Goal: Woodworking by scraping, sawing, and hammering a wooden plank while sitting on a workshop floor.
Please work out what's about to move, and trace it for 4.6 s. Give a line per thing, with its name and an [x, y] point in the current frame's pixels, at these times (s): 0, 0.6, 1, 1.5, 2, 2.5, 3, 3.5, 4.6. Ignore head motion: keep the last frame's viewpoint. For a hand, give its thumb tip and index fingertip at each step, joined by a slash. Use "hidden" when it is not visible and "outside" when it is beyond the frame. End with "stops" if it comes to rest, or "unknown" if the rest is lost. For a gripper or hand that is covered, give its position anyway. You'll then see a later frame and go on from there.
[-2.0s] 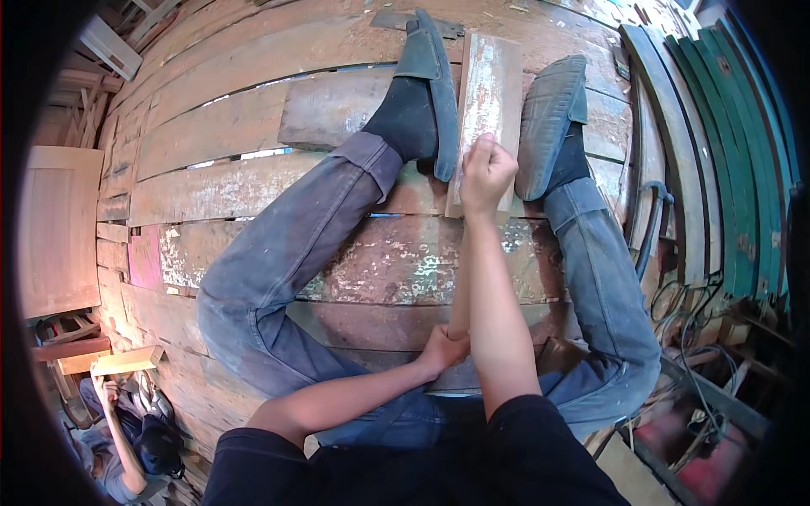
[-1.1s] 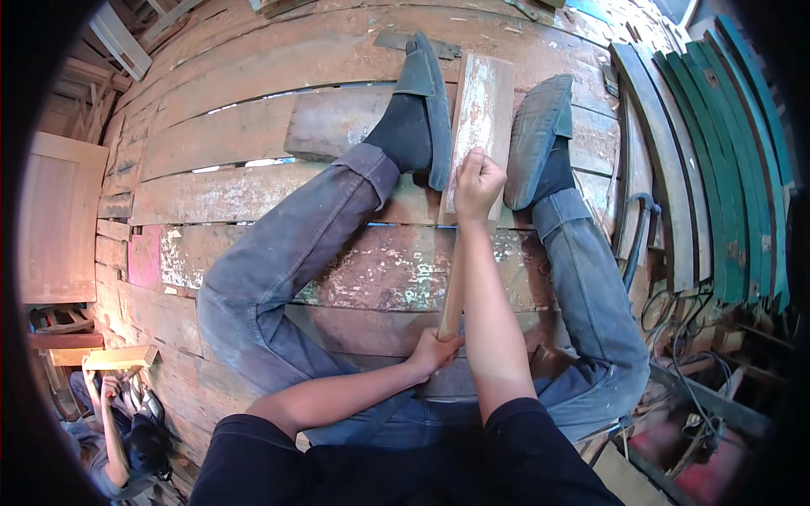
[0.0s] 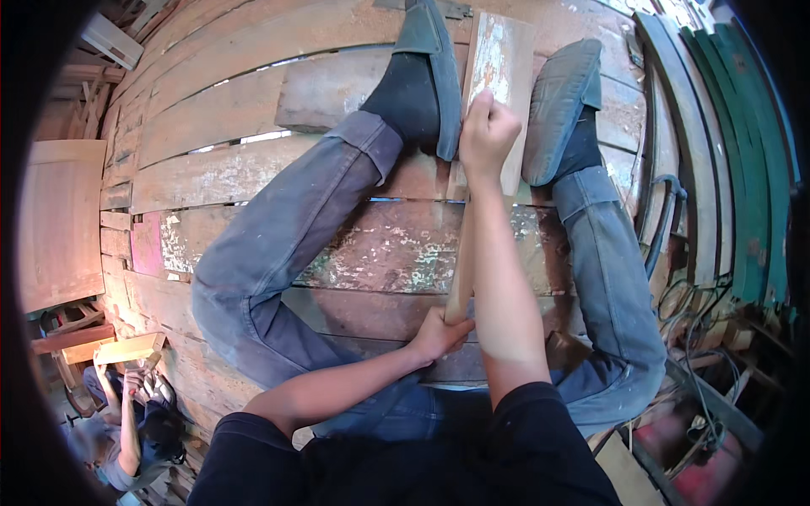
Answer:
narrow wooden strip: [467, 228] [485, 169] [467, 214] [474, 168] [488, 172] [481, 223] [500, 167] [472, 245] [477, 203]
left hand: [476, 321]/[466, 334] [495, 253]/[490, 265] [468, 316]/[458, 326] [478, 264]/[469, 278] [494, 265]/[492, 274] [486, 305]/[478, 320] [516, 255]/[516, 265] [475, 328]/[467, 340] [480, 299]/[472, 313]
right hand: [486, 88]/[473, 124] [491, 21]/[487, 48] [486, 71]/[476, 106] [487, 20]/[478, 44] [506, 13]/[501, 39] [497, 70]/[494, 100] [512, 4]/[504, 28] [494, 106]/[486, 137] [484, 55]/[477, 81]

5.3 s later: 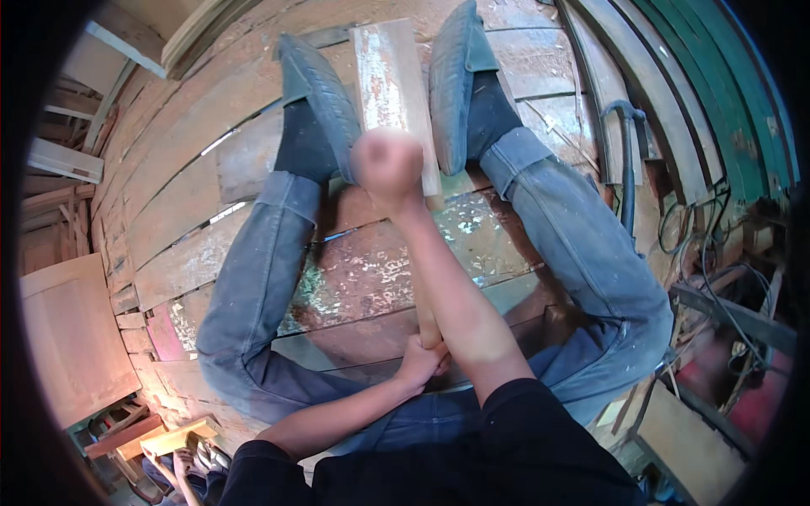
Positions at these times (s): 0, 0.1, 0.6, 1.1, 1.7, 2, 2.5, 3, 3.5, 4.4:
narrow wooden strip: [416, 266] [413, 260] [381, 209] [386, 213] [402, 302] [376, 201] [406, 292] [388, 166] [407, 237] [410, 226]
left hand: [453, 339]/[449, 351] [448, 329]/[446, 342] [423, 282]/[428, 281] [416, 280]/[421, 287] [435, 356]/[435, 354] [423, 258]/[425, 255] [442, 347]/[445, 349] [438, 231]/[443, 240] [453, 326]/[446, 338] [449, 323]/[441, 335]
right hand: [364, 134]/[367, 158] [356, 112]/[362, 138] [331, 68]/[331, 84] [345, 46]/[345, 69] [353, 148]/[357, 178] [337, 27]/[335, 52] [356, 141]/[360, 166] [342, 20]/[349, 40] [358, 103]/[367, 132] [363, 92]/[375, 120]

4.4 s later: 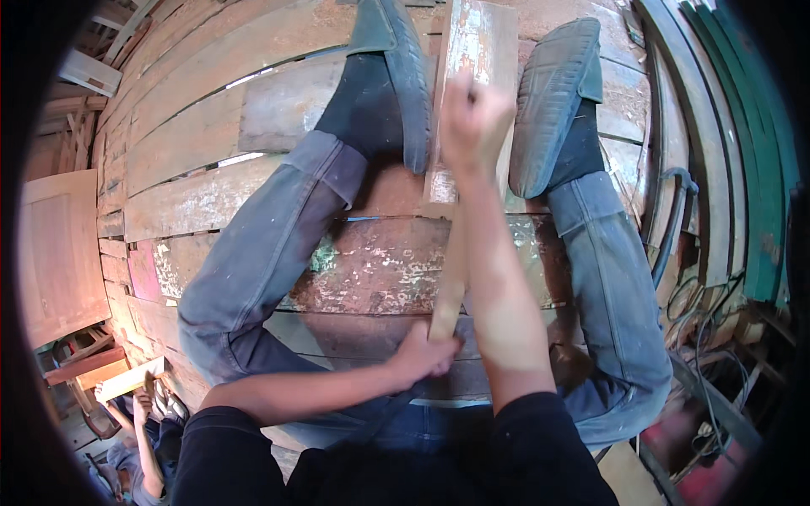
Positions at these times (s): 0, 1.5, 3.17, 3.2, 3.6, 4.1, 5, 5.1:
narrow wooden strip: [457, 234] [473, 170] [414, 221] [422, 227] [440, 245] [433, 236] stops
long-handled pincers with orange-trimmed grips: hidden hidden [612, 410] [612, 410] [612, 410] [615, 407] [661, 423] [668, 434]
left hand: [460, 340]/[449, 350] [465, 279]/[459, 285] [414, 291]/[417, 284] [418, 292]/[421, 284] [421, 297]/[431, 290] [416, 295]/[424, 284] [439, 289]/[441, 272] [442, 289]/[446, 272]
right hand: [454, 67]/[452, 104] [600, 101]/[593, 146] [694, 334]/[700, 326] [679, 354]/[685, 347] [581, 424]/[595, 427] [597, 408]/[609, 410] [649, 409]/[644, 402] [679, 428]/[666, 421]

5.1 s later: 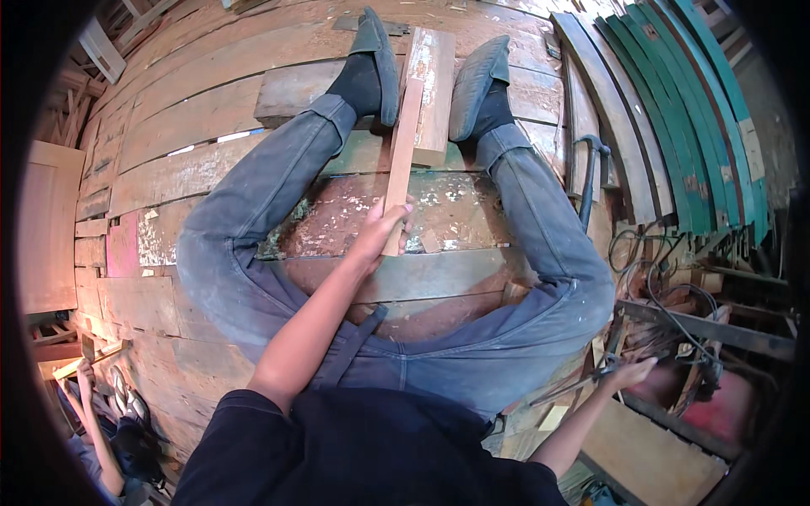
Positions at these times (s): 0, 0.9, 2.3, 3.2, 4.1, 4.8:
narrow wooden strip: [401, 167] [414, 157] [412, 166] [414, 165] [411, 167] [417, 168]
long-handled pincers with orange-trimmed grips: [645, 354] [473, 96] [475, 215] [452, 191] [436, 190] [474, 155]
left hand: [409, 206]/[411, 201] [427, 218]/[418, 211] [422, 210]/[416, 199] [429, 205]/[420, 188] [426, 204]/[426, 198] [412, 197]/[424, 203]
right hand: [657, 359]/[641, 357] [597, 76]/[575, 107] [458, 125]/[466, 155] [465, 121]/[440, 149] [427, 165]/[436, 158] [523, 94]/[511, 91]

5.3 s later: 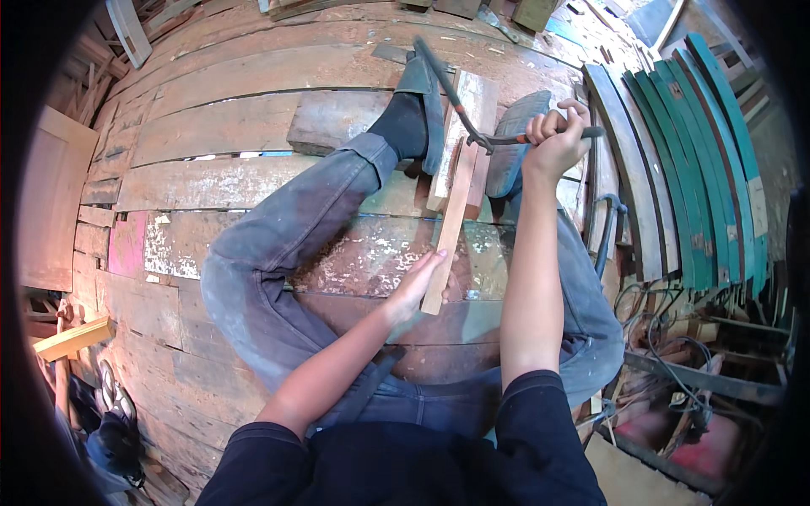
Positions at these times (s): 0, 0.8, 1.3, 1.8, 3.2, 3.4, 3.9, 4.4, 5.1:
narrow wooden strip: [453, 225] [454, 228] [452, 230] [450, 227] [456, 237] [456, 237] [456, 237] [456, 237] [426, 208]
long-handled pincers with orange-trimmed grips: [496, 140] [483, 149] [485, 149] [485, 153] [487, 167] [525, 157] [528, 206] [593, 213] [582, 378]
left hand: [443, 252]/[455, 260] [442, 253]/[454, 266] [440, 253]/[454, 266] [439, 253]/[447, 267] [377, 154]/[411, 164] [401, 142]/[417, 150] [519, 222]/[533, 197] [473, 248]/[490, 236] [413, 255]/[403, 257]
right hand: [571, 108]/[563, 106] [551, 125]/[545, 119] [557, 130]/[549, 123] [552, 138]/[543, 133] [527, 204]/[508, 194] [554, 210]/[537, 197] [540, 219]/[517, 202] [605, 221]/[601, 209] [568, 391]/[574, 382]

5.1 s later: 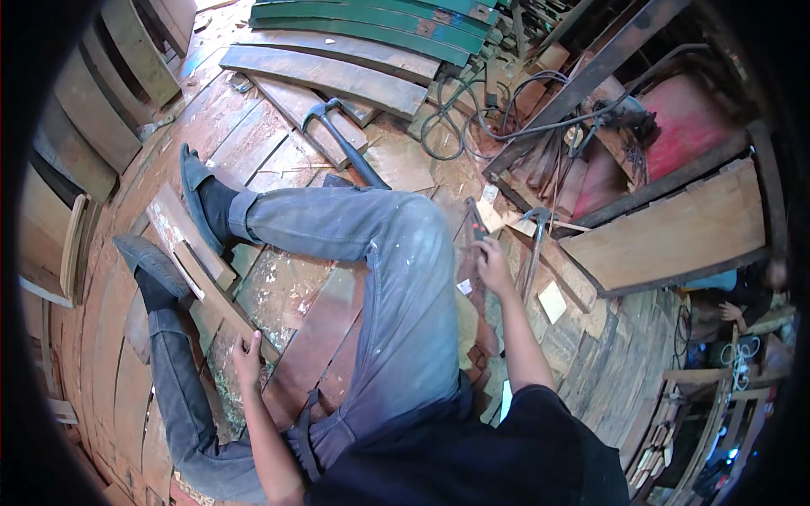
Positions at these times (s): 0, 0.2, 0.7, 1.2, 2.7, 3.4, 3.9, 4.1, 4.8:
narrow wooden strip: [221, 304] [219, 306] [213, 304] [217, 297] [228, 286] stops
claw hammer with black grip: [342, 140] [342, 140] [342, 140] [342, 142] [204, 265] [178, 283] [168, 288] [164, 302] [162, 323]
left hand: [255, 333]/[256, 340] [248, 332]/[252, 333] [229, 335]/[238, 333] [237, 323]/[247, 327] [251, 310]/[262, 305] stops
right hand: [482, 254]/[478, 242] [467, 238]/[465, 226] [411, 217]/[411, 208] [372, 172]/[380, 167] [269, 272]/[251, 247] [237, 282]/[205, 262] [196, 282]/[168, 270] [189, 296]/[168, 283] [213, 330]/[188, 313]

